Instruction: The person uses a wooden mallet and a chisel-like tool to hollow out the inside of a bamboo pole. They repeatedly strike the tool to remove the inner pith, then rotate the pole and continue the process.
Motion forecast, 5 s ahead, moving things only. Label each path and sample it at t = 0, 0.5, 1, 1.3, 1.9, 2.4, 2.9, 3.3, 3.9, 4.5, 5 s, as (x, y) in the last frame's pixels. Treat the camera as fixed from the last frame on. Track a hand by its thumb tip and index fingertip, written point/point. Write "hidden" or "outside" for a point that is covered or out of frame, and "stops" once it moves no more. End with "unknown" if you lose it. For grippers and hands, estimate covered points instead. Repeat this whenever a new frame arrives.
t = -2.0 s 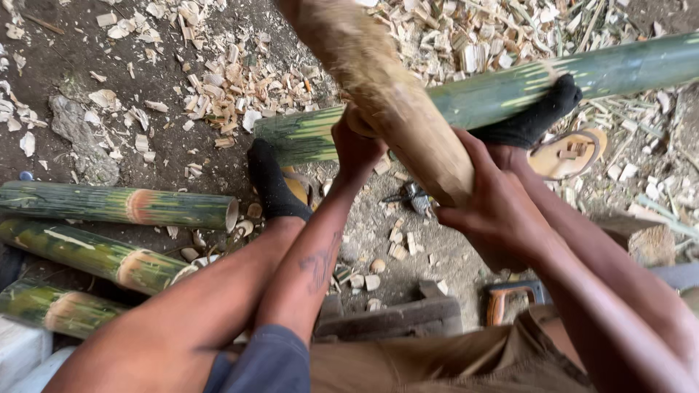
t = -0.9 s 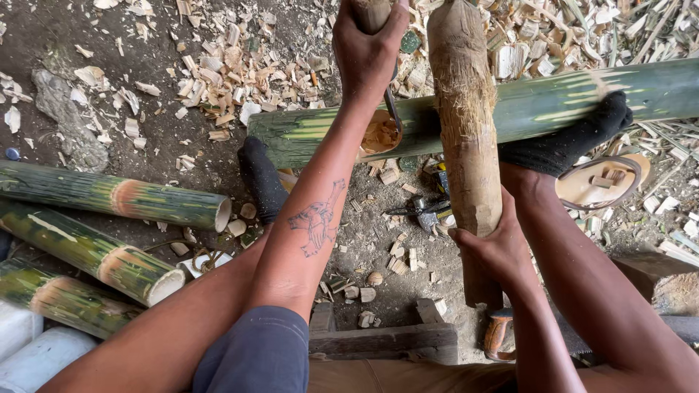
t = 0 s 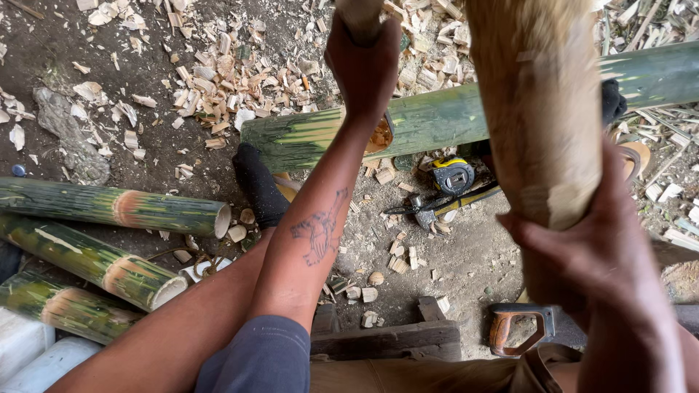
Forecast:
wooden log mallet: (541, 115) (670, 60) (690, 58) (457, 75) (476, 129) (534, 108) (443, 70) (422, 69) (504, 101) (508, 131) (561, 138)
wooden-handled chisel: (365, 44) (383, 65) (378, 68) (381, 79) (374, 66) (370, 61) (379, 87) (375, 90) (377, 96) (379, 65) (377, 67)
left hand: (388, 23)/(379, 17) (409, 51)/(392, 29) (411, 54)/(390, 36) (395, 44)/(379, 29) (394, 31)/(395, 33) (394, 33)/(390, 33) (408, 60)/(401, 62) (406, 71)/(395, 64) (402, 95)/(371, 71) (401, 55)/(397, 59) (402, 47)/(402, 47)
right hand: (497, 216)/(577, 107) (473, 118)/(502, 71) (440, 169)/(452, 95) (497, 231)/(537, 139) (464, 230)/(512, 159) (509, 218)/(588, 95) (493, 209)/(536, 69) (502, 214)/(509, 100) (495, 239)/(554, 148) (488, 251)/(551, 172) (534, 261)/(645, 153)

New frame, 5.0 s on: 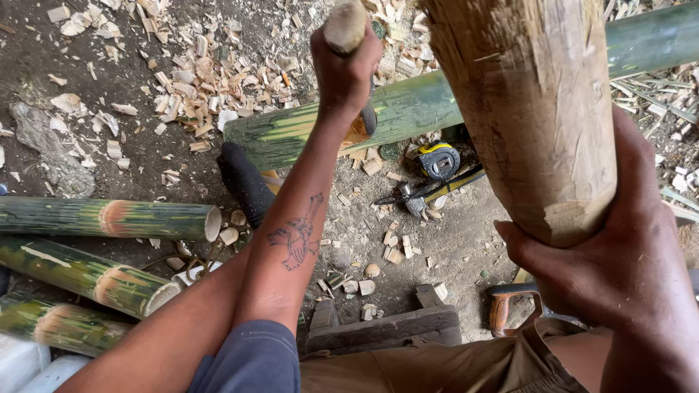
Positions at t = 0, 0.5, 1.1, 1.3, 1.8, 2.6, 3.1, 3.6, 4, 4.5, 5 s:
wooden log mallet: (530, 109) (539, 106) (426, 73) (506, 75) (477, 100) (543, 118) (538, 109) (601, 112) (507, 110) (451, 117) (438, 120)
wooden-handled chisel: (352, 60) (369, 82) (374, 86) (374, 82) (330, 86) (386, 74) (402, 89) (403, 101) (401, 118) (290, 132) (315, 96)
left hand: (374, 37)/(374, 38) (395, 78)/(391, 72) (402, 75)/(395, 72) (395, 77)/(388, 74) (343, 72)/(339, 67) (412, 81)/(406, 80) (429, 99)/(422, 92) (424, 112)/(417, 102) (421, 118)/(417, 100) (292, 106)/(273, 88) (326, 62)/(314, 59)
right hand: (516, 234)/(610, 115) (496, 196)/(590, 47) (501, 208)/(541, 100) (511, 201)/(561, 56) (467, 219)/(523, 139) (505, 238)/(581, 144) (511, 218)/(572, 117) (509, 206)/(588, 72) (489, 226)/(555, 121) (455, 223)/(499, 154) (447, 236)/(489, 155)

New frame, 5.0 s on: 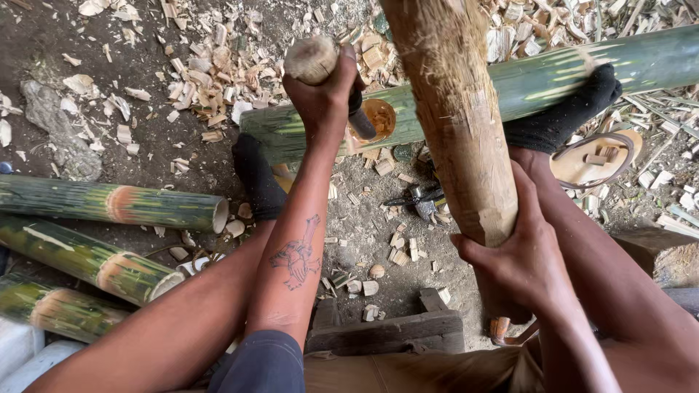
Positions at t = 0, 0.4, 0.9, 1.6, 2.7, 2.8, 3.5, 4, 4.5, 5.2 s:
wooden log mallet: (459, 120) (463, 105) (364, 79) (483, 101) (359, 86) (358, 80) (471, 116) (463, 116) (543, 106) (431, 96)
wooden-handled chisel: (333, 87) (323, 87) (317, 104) (321, 98) (331, 107) (335, 99) (323, 67) (385, 73) (390, 77) (377, 119)
left hand: (347, 52)/(334, 48) (338, 59)/(335, 74) (353, 87)/(338, 86) (327, 78)/(315, 69) (374, 95)/(358, 91) (373, 86)/(365, 87) (344, 51)/(326, 39) (414, 62)/(410, 59) (415, 81)/(415, 79) (407, 103)/(409, 105)
right hand: (459, 239)/(508, 160) (472, 231)/(534, 117) (453, 214)/(467, 64) (490, 235)/(552, 111) (437, 211)/(445, 75) (440, 211)/(437, 96) (478, 243)/(527, 163) (457, 224)/(497, 162) (497, 226)/(590, 120) (473, 247)/(523, 122)

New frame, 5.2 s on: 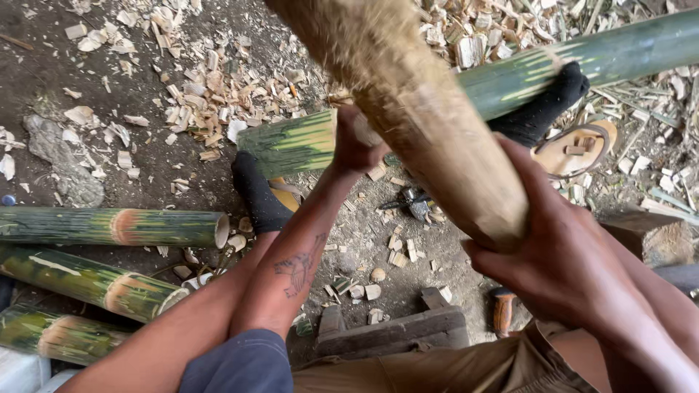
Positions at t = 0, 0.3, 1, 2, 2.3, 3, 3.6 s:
wooden log mallet: (415, 109) (391, 108) (438, 96) (363, 83) (362, 87) (419, 92) (379, 103)
wooden-handled chisel: (367, 133) (366, 136) (346, 111) (346, 125) (353, 124) (362, 135) (359, 167)
left hand: (395, 116)/(397, 118) (389, 140)/(388, 134) (374, 107)/(370, 107) (369, 111)/(373, 112) (369, 117)/(360, 106) (383, 129)/(381, 124) (375, 152)/(372, 146)
right hand: (466, 249)/(502, 128) (453, 242)/(468, 140) (452, 215)/(488, 132) (459, 217)/(479, 95) (445, 219)/(449, 107) (468, 249)/(523, 141) (445, 263)/(494, 160)

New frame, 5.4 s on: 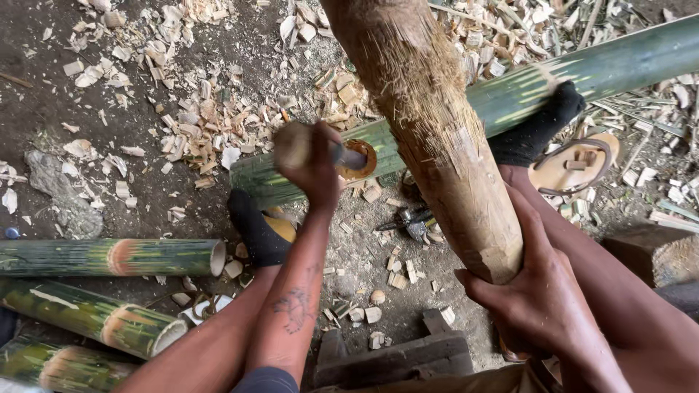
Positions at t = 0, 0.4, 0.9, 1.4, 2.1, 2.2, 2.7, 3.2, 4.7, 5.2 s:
wooden log mallet: (437, 136) (418, 113) (443, 118) (372, 120) (469, 128) (476, 125) (455, 124) (347, 151) (517, 150) (469, 131)
wooden-handled chisel: (317, 152) (329, 146) (329, 150) (329, 167) (313, 153) (317, 154) (320, 158) (343, 190) (286, 104) (282, 107)
left hand: (326, 131)/(314, 128) (360, 132)/(347, 127) (349, 132)/(343, 135) (370, 152)/(363, 157) (328, 127)/(328, 134) (333, 130)/(335, 133) (337, 139)/(337, 142) (380, 180)/(357, 166) (316, 82)/(277, 75) (304, 85)/(284, 80)
right hand: (466, 275)/(507, 185) (451, 244)/(493, 144) (467, 240)/(517, 126) (471, 284)/(483, 143) (479, 270)/(537, 165) (481, 263)/(543, 158) (469, 266)/(538, 135) (457, 307)/(477, 185) (483, 253)/(573, 134) (470, 253)/(552, 139)

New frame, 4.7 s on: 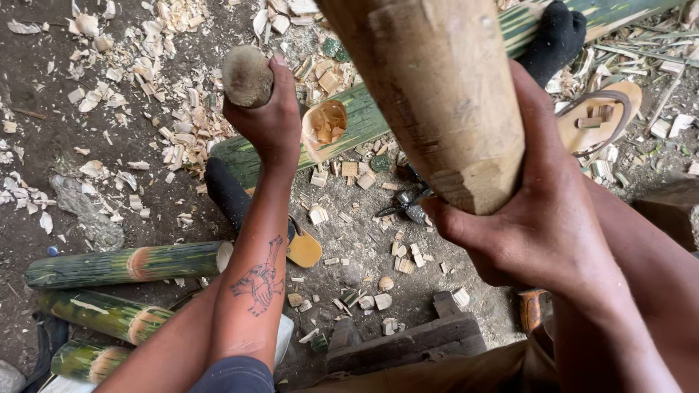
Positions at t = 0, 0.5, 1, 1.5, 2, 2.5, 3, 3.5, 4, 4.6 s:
wooden log mallet: (437, 87) (382, 76) (315, 68) (311, 76) (334, 76) (404, 96) (348, 91) (402, 104) (404, 111) (426, 97)
wooden-handled chisel: (259, 93) (254, 96) (259, 93) (264, 89) (277, 93) (281, 78) (283, 86) (276, 87) (298, 82) (303, 70)
left hand: (281, 66)/(247, 66) (269, 70)/(252, 69) (268, 75)/(242, 42) (314, 68)/(282, 52) (291, 72)/(288, 73) (303, 64)/(259, 52) (325, 76)/(303, 71) (287, 67)/(279, 62) (322, 68)/(316, 63) (329, 67)/(320, 55)
right hand: (430, 204)/(486, 56) (418, 206)/(464, 66) (404, 195)/(407, 75) (395, 197)/(396, 61) (419, 205)/(425, 101) (434, 199)/(497, 91) (399, 206)/(413, 73) (415, 206)/(456, 100) (400, 209)/(463, 91) (424, 197)/(474, 96)

